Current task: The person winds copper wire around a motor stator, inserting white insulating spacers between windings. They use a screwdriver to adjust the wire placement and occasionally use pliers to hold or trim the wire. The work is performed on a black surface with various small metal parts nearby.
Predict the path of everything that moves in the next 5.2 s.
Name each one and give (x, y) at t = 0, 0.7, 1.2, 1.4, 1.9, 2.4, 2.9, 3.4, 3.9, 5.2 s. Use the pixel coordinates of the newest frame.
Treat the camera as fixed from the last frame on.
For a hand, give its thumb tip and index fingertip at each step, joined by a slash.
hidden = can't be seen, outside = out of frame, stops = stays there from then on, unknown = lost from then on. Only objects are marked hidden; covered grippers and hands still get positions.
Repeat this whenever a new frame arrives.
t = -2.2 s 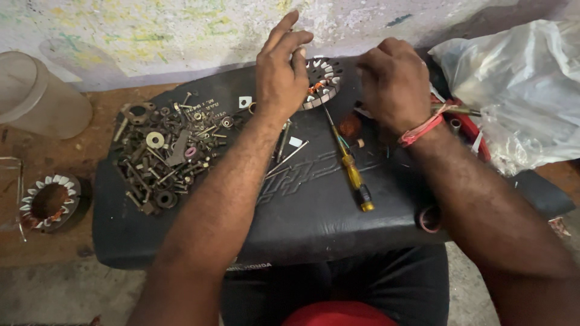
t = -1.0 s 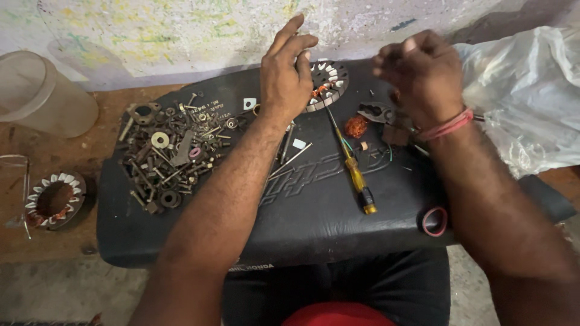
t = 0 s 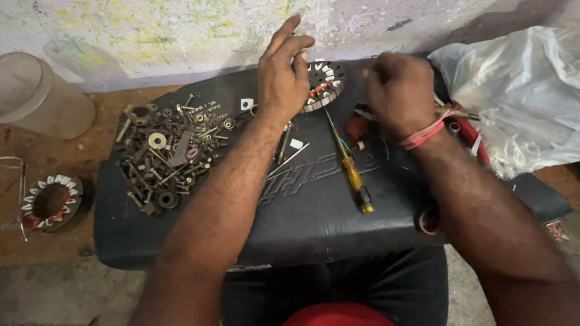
right hand: (368, 72)/(376, 73) (356, 88)/(364, 85) (366, 72)/(370, 74) (353, 97)/(347, 103) (353, 100)/(363, 81) (347, 101)/(351, 97) (370, 64)/(365, 73) (367, 62)/(370, 73) (365, 72)/(370, 74) (350, 83)/(349, 89)

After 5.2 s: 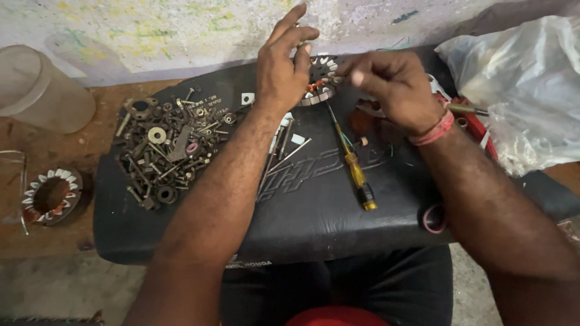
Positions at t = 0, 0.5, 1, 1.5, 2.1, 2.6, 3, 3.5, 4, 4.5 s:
right hand: (353, 76)/(351, 82) (362, 73)/(355, 80) (351, 95)/(357, 83) (361, 61)/(356, 68) (380, 41)/(374, 56) (356, 91)/(368, 79) (362, 66)/(371, 69) (359, 83)/(356, 93) (358, 88)/(358, 76) (347, 88)/(356, 85)

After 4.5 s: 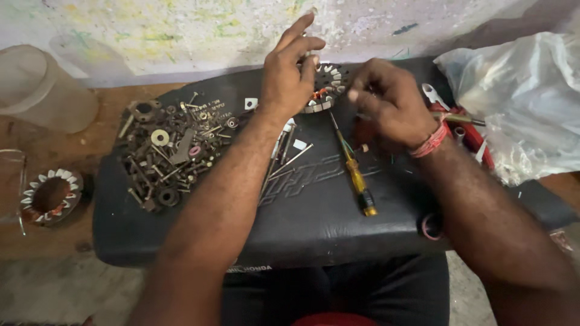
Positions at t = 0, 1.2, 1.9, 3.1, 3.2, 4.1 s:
right hand: (351, 95)/(360, 93) (361, 102)/(362, 108) (361, 79)/(356, 82) (369, 98)/(379, 97) (372, 88)/(378, 106) (363, 112)/(371, 102)

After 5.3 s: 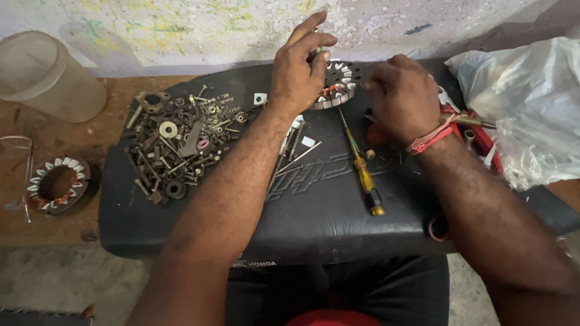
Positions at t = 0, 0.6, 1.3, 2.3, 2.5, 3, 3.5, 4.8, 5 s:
ball of copper wire: (377, 135) (377, 135) (377, 135) (377, 135) (377, 135) (377, 135) (377, 135) (393, 117) (397, 90)
left hand: (323, 56)/(333, 41) (323, 56)/(335, 42) (322, 57)/(333, 43) (321, 56)/(332, 41) (323, 57)/(333, 42) (323, 55)/(334, 41) (323, 55)/(332, 37) (324, 50)/(321, 18) (376, 86)/(369, 29)
right hand: (368, 84)/(375, 81) (358, 126)/(360, 125) (374, 85)/(390, 75) (364, 110)/(368, 88) (363, 98)/(369, 92) (385, 86)/(392, 86) (386, 114)/(388, 103) (383, 137)/(378, 125) (401, 85)/(406, 74)

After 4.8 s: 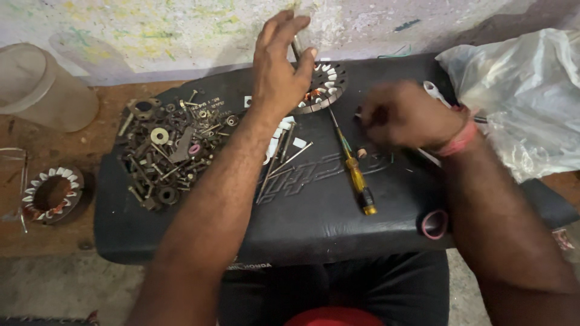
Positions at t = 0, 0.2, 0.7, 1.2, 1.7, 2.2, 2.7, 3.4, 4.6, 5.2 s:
ball of copper wire: (379, 116) (381, 90) (352, 75) (351, 72) (339, 72) (327, 73) (347, 78) (345, 68) (354, 77) (358, 80)
left hand: (311, 51)/(306, 18) (363, 85)/(352, 29) (364, 85)/(360, 57) (369, 88)/(361, 31) (372, 88)/(383, 39) (350, 63)/(345, 64) (368, 82)/(363, 73) (357, 76)/(345, 55) (350, 73)/(348, 62) (357, 80)/(354, 72)
right hand: (373, 135)/(368, 124) (388, 83)/(393, 72) (404, 81)/(388, 55) (401, 72)/(371, 49) (399, 95)/(351, 61) (420, 48)/(395, 35) (345, 113)/(362, 38) (362, 97)/(361, 95) (378, 81)/(386, 61) (355, 95)/(355, 59)

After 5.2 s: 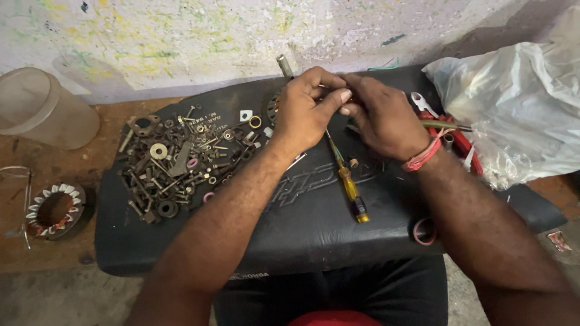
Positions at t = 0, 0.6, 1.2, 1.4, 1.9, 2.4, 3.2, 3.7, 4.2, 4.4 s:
ball of copper wire: (346, 94) (350, 97) (371, 90) (377, 90) (382, 88) (374, 89) (361, 90) (347, 95) (331, 97) (343, 103)
left hand: (346, 94)/(342, 86) (357, 106)/(354, 77) (363, 129)/(362, 77) (362, 117)/(362, 77) (365, 109)/(353, 91) (360, 106)/(356, 95) (364, 122)/(360, 58) (351, 96)/(353, 81) (349, 97)/(334, 44) (358, 110)/(343, 43)
right hand: (344, 109)/(342, 75) (361, 86)/(350, 87) (362, 96)/(358, 78) (370, 98)/(365, 92) (367, 88)/(367, 78) (362, 78)/(361, 95) (360, 102)/(350, 85) (398, 59)/(392, 39) (343, 123)/(338, 73) (349, 111)/(344, 80)

